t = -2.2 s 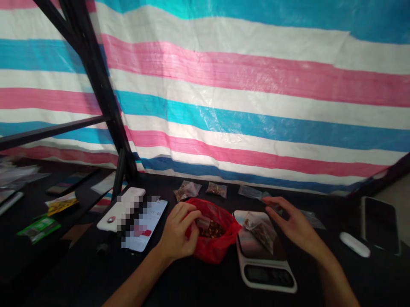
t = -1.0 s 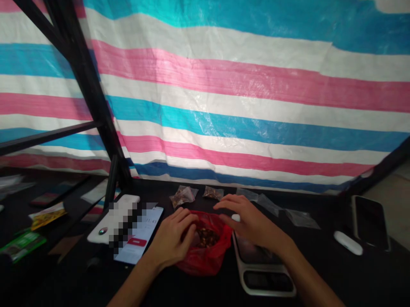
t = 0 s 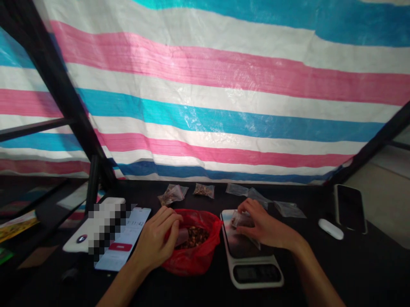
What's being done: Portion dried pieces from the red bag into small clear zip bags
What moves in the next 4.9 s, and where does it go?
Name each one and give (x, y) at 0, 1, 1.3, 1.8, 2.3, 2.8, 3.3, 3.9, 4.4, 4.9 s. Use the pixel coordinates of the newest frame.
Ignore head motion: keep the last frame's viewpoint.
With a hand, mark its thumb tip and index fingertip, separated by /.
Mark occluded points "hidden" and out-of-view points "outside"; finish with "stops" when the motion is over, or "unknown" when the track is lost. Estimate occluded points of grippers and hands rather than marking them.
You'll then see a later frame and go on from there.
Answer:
small clear zip bag of dried pieces: (244, 225) (209, 231) (208, 232) (210, 232) (219, 224) (241, 222) (244, 227) (241, 222) (233, 208) (210, 230)
right hand: (239, 226)/(239, 217) (209, 234)/(194, 212) (209, 234)/(194, 216) (207, 233)/(195, 220) (211, 229)/(204, 216) (236, 224)/(229, 211) (242, 203)/(239, 196) (241, 228)/(237, 210) (232, 212)/(231, 205) (216, 230)/(205, 228)

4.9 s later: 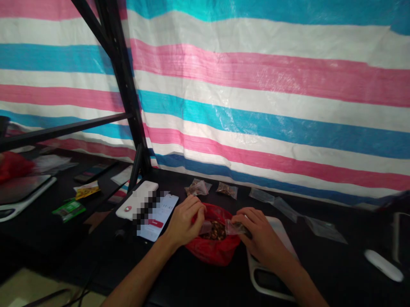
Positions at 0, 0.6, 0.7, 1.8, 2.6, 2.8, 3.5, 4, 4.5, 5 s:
small clear zip bag of dried pieces: (236, 228) (235, 227) (238, 227) (271, 233) (253, 210) (236, 199) (223, 211) (222, 209) (225, 211) (225, 211)
left hand: (202, 209)/(206, 218) (201, 208)/(204, 218) (201, 208)/(204, 218) (201, 210)/(205, 219) (217, 215)/(221, 217) (233, 208)/(234, 197) (219, 197)/(224, 210) (216, 198)/(223, 209) (217, 201)/(226, 206) (218, 203)/(226, 207)
right hand: (240, 230)/(230, 225) (233, 229)/(224, 217) (236, 226)/(227, 215) (270, 222)/(264, 209) (249, 206)/(250, 200) (230, 200)/(232, 194) (230, 198)/(229, 205) (229, 200)/(229, 207) stops

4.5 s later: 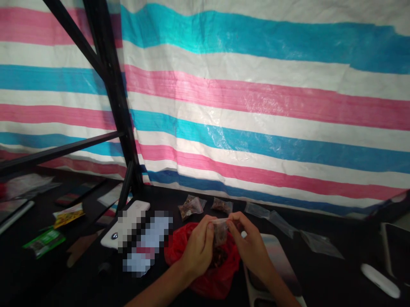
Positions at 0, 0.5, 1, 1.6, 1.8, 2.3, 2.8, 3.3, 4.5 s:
small clear zip bag of dried pieces: (220, 232) (220, 232) (221, 236) (222, 239) (224, 233) (231, 216) (211, 216) stops
small clear zip bag: (258, 210) (258, 210) (258, 210) (258, 210) (258, 210) (258, 210) (258, 210) (251, 205) (199, 208)
small clear plastic cup: (201, 253) (201, 253) (201, 253) (201, 253) (201, 253) (201, 253) (201, 253) (201, 253) (213, 248)
left hand: (212, 221)/(221, 226) (213, 224)/(221, 227) (213, 228)/(221, 232) (219, 230)/(222, 235) (218, 228)/(225, 225) (200, 216)/(208, 217) (198, 219)/(205, 221) (196, 215)/(203, 219) (196, 210)/(199, 213)
right hand: (226, 218)/(227, 226) (226, 221)/(227, 228) (226, 226)/(226, 233) (223, 229)/(224, 235) (228, 222)/(228, 228) (240, 212)/(236, 209) (233, 224)/(231, 224) (243, 207)/(241, 204) (215, 253)/(205, 245)

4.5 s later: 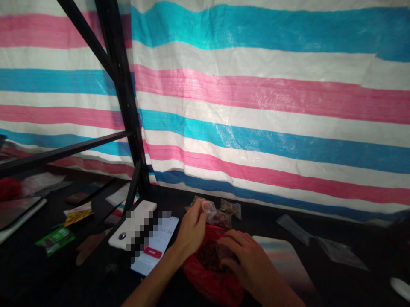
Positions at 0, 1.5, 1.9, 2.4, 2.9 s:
small clear zip bag: (208, 209) (220, 234) (219, 227) (227, 231) (225, 222)
small clear plastic cup: (223, 252) hidden (236, 236) (233, 230) (247, 224)
red plastic bag of dried pieces: (212, 266) (227, 269) (233, 265) stops
left hand: (205, 211)/(208, 214) (219, 256)/(228, 238) (224, 239)/(228, 224) (238, 246)/(238, 226) (230, 229)/(231, 221)
right hand: (226, 257)/(215, 248) (236, 263)/(219, 247) (240, 241)/(233, 231) (241, 241)/(226, 227) (250, 232)/(248, 221)

